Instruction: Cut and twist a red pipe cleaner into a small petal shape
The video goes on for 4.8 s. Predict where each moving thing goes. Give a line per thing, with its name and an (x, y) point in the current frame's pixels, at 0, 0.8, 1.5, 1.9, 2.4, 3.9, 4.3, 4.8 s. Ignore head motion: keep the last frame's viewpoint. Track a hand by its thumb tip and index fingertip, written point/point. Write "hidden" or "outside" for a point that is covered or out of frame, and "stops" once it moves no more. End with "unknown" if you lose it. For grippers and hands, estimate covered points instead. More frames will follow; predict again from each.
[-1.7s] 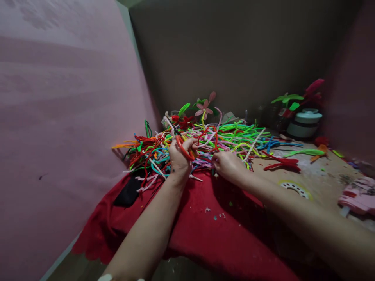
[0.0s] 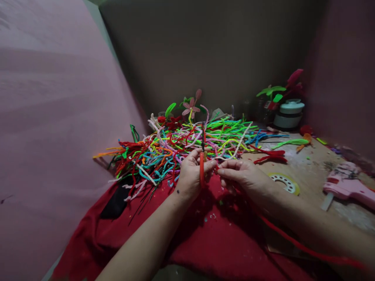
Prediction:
scissors with red and yellow handles: (202, 158) (203, 160) (205, 162) (201, 157) (215, 165) (215, 171) (210, 165) (199, 160)
red pipe cleaner: (258, 214) (256, 215) (254, 215) (259, 201) (262, 202) (269, 205) (267, 200) (253, 199)
left hand: (218, 160)/(209, 150) (219, 162)/(208, 154) (222, 164)/(210, 156) (211, 160)/(204, 154) (205, 175)/(211, 161) (207, 180)/(213, 176) (212, 172)/(211, 172) (221, 165)/(210, 153)
right hand: (217, 171)/(220, 176) (216, 177)/(221, 185) (214, 180)/(219, 187) (227, 159)/(225, 164) (235, 150)/(235, 156) (231, 160)/(233, 166) (231, 158)/(233, 160) (222, 168)/(223, 173)

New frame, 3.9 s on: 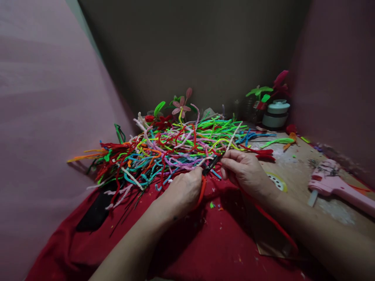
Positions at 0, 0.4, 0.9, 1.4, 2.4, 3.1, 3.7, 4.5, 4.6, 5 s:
scissors with red and yellow handles: (205, 173) (200, 167) (188, 162) (188, 162) (164, 154) (175, 161) (168, 167) stops
red pipe cleaner: (259, 208) (257, 202) (243, 203) (242, 215) (225, 190) (212, 159) (213, 156) (209, 163) (209, 165) (212, 162)
left hand: (197, 182)/(203, 179) (201, 175)/(201, 174) (210, 167)/(200, 154) (210, 168)/(200, 154) (182, 152)/(177, 145) (177, 163)/(173, 158) (196, 151)/(199, 157) (195, 154)/(198, 161) stops
right hand: (221, 161)/(223, 167) (221, 159)/(223, 161) (212, 170)/(213, 175) (212, 174)/(209, 182) (210, 179)/(200, 162) (228, 147)/(223, 152) (226, 151)/(223, 154) (224, 152)/(220, 157) (222, 154)/(220, 161) (215, 161)/(215, 164)

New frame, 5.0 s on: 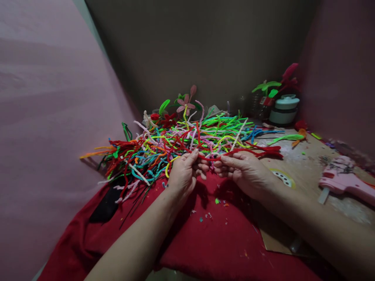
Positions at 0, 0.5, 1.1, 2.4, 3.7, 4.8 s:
red pipe cleaner: (217, 158) (223, 159) (217, 157) (204, 164) (205, 154) (204, 154)
left hand: (201, 150)/(203, 157) (202, 150)/(204, 157) (205, 154)/(209, 161) (188, 142)/(192, 153) (220, 165)/(219, 166) (215, 159)/(215, 166)
right hand: (220, 157)/(220, 160) (218, 164)/(220, 167) (230, 147)/(228, 148) (212, 178)/(220, 189) (215, 175)/(218, 182) (215, 166)/(217, 176)

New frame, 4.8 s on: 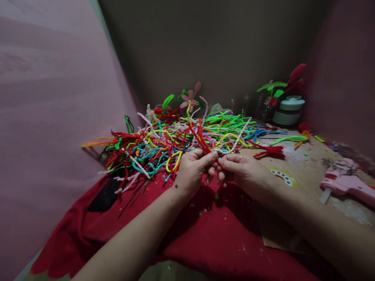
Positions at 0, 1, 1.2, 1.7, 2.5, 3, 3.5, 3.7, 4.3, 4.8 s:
red pipe cleaner: (206, 148) (209, 151) (210, 155) (212, 154) (214, 152) (221, 158) (214, 167) (217, 157) (212, 158) (215, 155)
left hand: (218, 153)/(217, 161) (217, 153)/(209, 161) (215, 152)/(204, 158) (219, 156)/(211, 160) (221, 158)/(215, 164) (220, 169)/(219, 172) (218, 168)/(216, 175) (216, 163)/(213, 163) (219, 169)/(217, 169) (214, 156)/(211, 162)
right hand: (217, 160)/(218, 170) (215, 165)/(219, 174) (214, 167)/(219, 175) (217, 167)/(217, 171) (218, 165)/(219, 169) (223, 173)/(225, 177) (222, 174)/(224, 183) (221, 168)/(221, 177) (220, 171)/(223, 182) (216, 166)/(220, 176)

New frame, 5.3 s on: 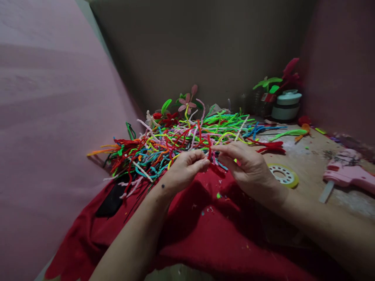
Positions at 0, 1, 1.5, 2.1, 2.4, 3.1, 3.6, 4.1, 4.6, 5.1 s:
red pipe cleaner: (212, 162) (213, 167) (215, 169) (215, 166) (214, 167) (213, 173) (225, 153) (222, 153) (221, 157) (222, 164)
left hand: (213, 162)/(208, 169) (212, 161)/(208, 170) (213, 159)/(212, 165) (218, 156)/(217, 168) (219, 157)/(215, 165) (218, 164)/(213, 168) (223, 172)/(234, 173) (221, 169)/(230, 169) (214, 167)/(220, 161) (216, 172)/(225, 163)
right hand: (220, 157)/(211, 153) (214, 174)/(219, 179) (212, 173)/(214, 177) (213, 171)/(219, 183) (212, 172)/(218, 182) (210, 171)/(211, 183) (222, 156)/(226, 158) (222, 159)/(228, 164) (219, 163)/(225, 170) (219, 165)/(220, 169)

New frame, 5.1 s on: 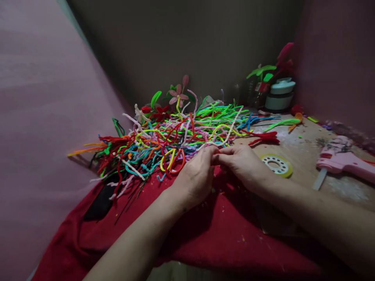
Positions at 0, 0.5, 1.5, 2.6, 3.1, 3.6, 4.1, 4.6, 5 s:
red pipe cleaner: (216, 158) (213, 152) (214, 151) (218, 154) (219, 150) (207, 146) (209, 146) (213, 149) (212, 148)
left hand: (210, 166)/(219, 156) (220, 167)/(216, 157) (217, 166)/(216, 143) (221, 173)/(219, 149) (223, 163)/(220, 161) (209, 154)/(206, 157) (214, 159)/(218, 153) (215, 162)/(220, 153) (212, 161)/(217, 158)
right hand: (213, 159)/(214, 163) (210, 158)/(212, 163) (213, 150)/(213, 153) (212, 152)/(216, 155) (213, 152)/(215, 154) (211, 160)/(211, 163) (212, 150)/(216, 154) (212, 157)/(213, 162) (210, 157)/(213, 161)

